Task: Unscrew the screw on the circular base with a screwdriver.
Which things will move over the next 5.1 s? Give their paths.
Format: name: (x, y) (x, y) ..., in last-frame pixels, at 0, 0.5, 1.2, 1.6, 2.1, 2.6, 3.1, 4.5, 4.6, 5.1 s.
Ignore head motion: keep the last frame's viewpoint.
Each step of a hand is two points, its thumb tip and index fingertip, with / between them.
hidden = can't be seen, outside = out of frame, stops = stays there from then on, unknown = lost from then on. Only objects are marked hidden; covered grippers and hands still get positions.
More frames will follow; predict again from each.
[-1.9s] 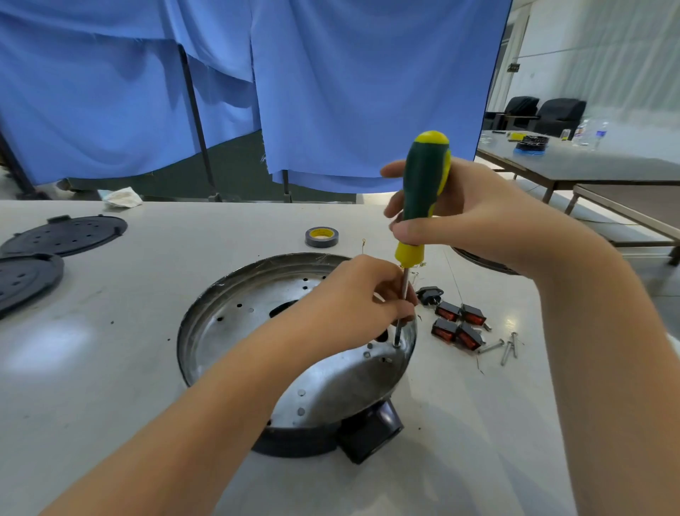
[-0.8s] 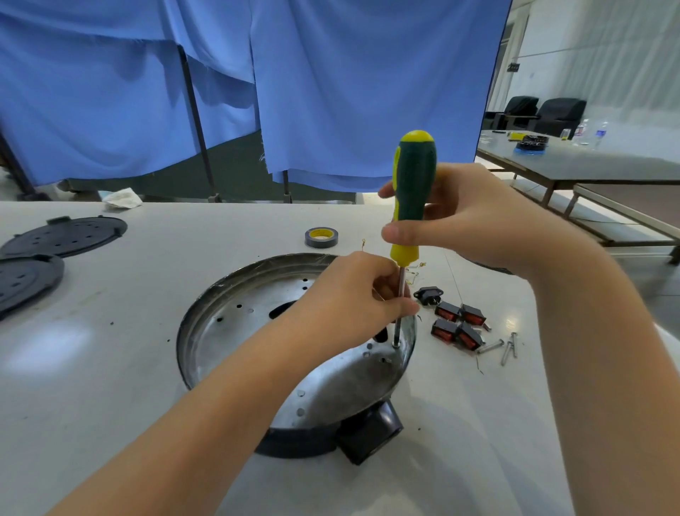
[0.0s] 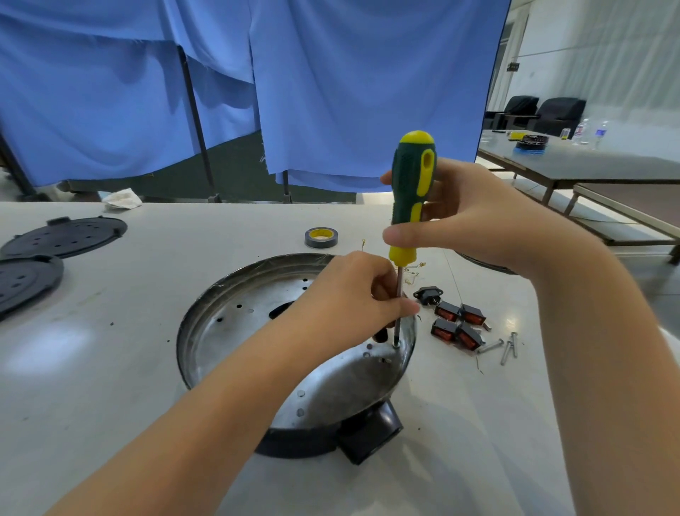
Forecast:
green and yellow screwdriver: (404, 240) (403, 241) (395, 241) (413, 241) (406, 241) (403, 240) (408, 238) (403, 241) (403, 239) (380, 222)
left hand: (420, 299)/(404, 301) (416, 294)/(408, 295) (422, 297)/(396, 295) (419, 300)/(412, 298) (417, 302)/(408, 299) (420, 298)/(419, 291) (413, 298)/(414, 295) (423, 300)/(402, 306) (419, 296)/(415, 300) (390, 268)/(390, 270)
right hand: (380, 235)/(380, 192) (387, 236)/(378, 197) (386, 240)/(378, 196) (386, 244)/(375, 188) (387, 244)/(380, 203) (392, 244)/(379, 204) (396, 240)/(380, 185) (380, 243)/(375, 190) (385, 238)/(387, 176) (393, 238)/(389, 176)

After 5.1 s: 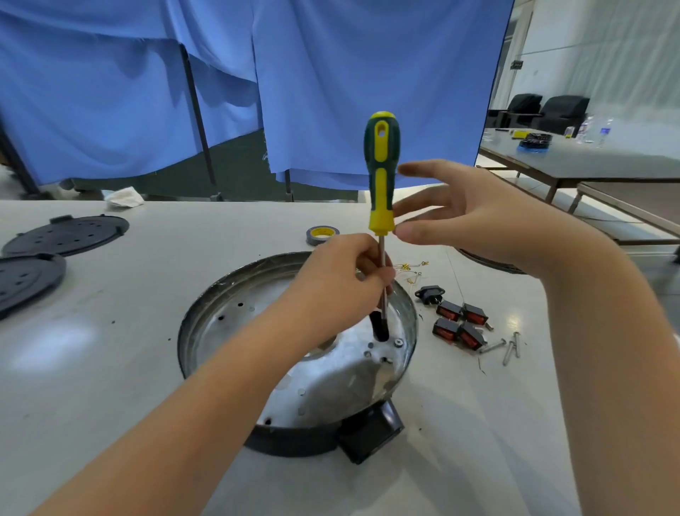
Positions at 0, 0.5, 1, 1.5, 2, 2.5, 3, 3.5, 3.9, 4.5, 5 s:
green and yellow screwdriver: (381, 220) (351, 268) (342, 281) (346, 283) (335, 279) (334, 279) (339, 277) (351, 277) (369, 268) (479, 298) (443, 366)
black plastic ring base with handle: (313, 444) (313, 444) (313, 444) (313, 444) (313, 444) (313, 444) (313, 444) (313, 444) (313, 444) (313, 444) (364, 424)
long silver screw: (398, 343) (398, 343) (398, 348) (397, 354) (397, 343) (397, 331) (397, 319) (483, 348) (487, 346) hidden hidden
left hand: (391, 266)/(391, 269) (367, 308)/(355, 313) (366, 311)/(356, 318) (366, 310)/(357, 318) (367, 312)/(357, 318) (363, 313)/(357, 317) (366, 311)/(358, 316) (366, 305)/(363, 308) (388, 302)/(384, 304) (445, 407)/(415, 316) (356, 473)/(364, 372)
right hand: (394, 236)/(390, 174) (385, 337)/(396, 321) (389, 346)/(392, 317) (384, 345)/(388, 322) (388, 333)/(406, 327) (382, 345)/(382, 338) (395, 304)/(388, 300) (488, 338)/(483, 335) (492, 329)/(483, 323) (450, 253)/(445, 268) (408, 315)/(431, 291)

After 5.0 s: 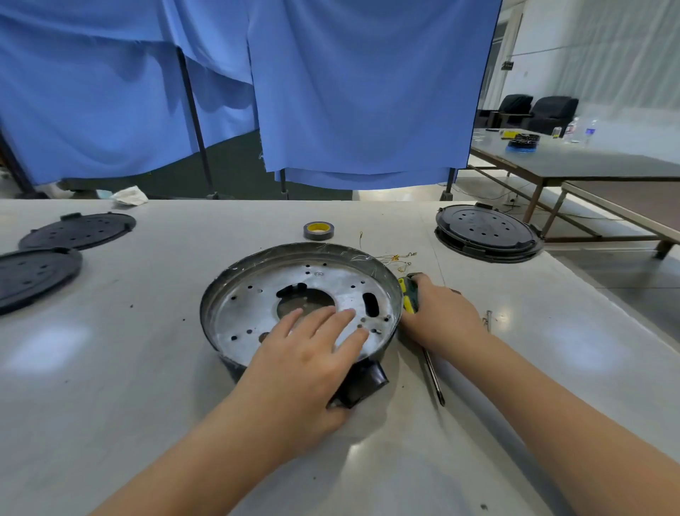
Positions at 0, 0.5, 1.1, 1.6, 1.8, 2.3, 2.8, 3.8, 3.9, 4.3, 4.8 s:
green and yellow screwdriver: (416, 325) (410, 338) (419, 342) stops
round perforated metal pan: (302, 306) (303, 306) (288, 279) (299, 285) (327, 300) (332, 311) (331, 310) (325, 245) (314, 240) (242, 230) (256, 257)
black plastic ring base with handle: (356, 386) (365, 377) (339, 326) (354, 345) (250, 364) (257, 381) (349, 357) (349, 357) (349, 357) (350, 351) (352, 351)
small metal nut: hidden hidden (378, 340) (393, 314) (443, 301) (470, 315) hidden hidden hidden hidden hidden
left hand: (349, 419)/(356, 339) (363, 364)/(339, 374) (333, 331)/(324, 314) (348, 348)/(334, 339) (371, 354)/(356, 360) (361, 390)/(362, 392) (291, 263)/(285, 253) (251, 263)/(258, 271) (248, 267)/(256, 272) (205, 267)/(216, 270) (223, 271)/(232, 296)
right hand: (394, 296)/(415, 276) (400, 290)/(414, 276) (390, 320)/(386, 314) (390, 312)/(392, 313) (444, 298)/(442, 300) (470, 312)/(469, 313) (423, 308)/(412, 308) (415, 225)/(394, 244) (407, 243)/(390, 249) (387, 297)/(375, 281) (386, 297)/(375, 285)

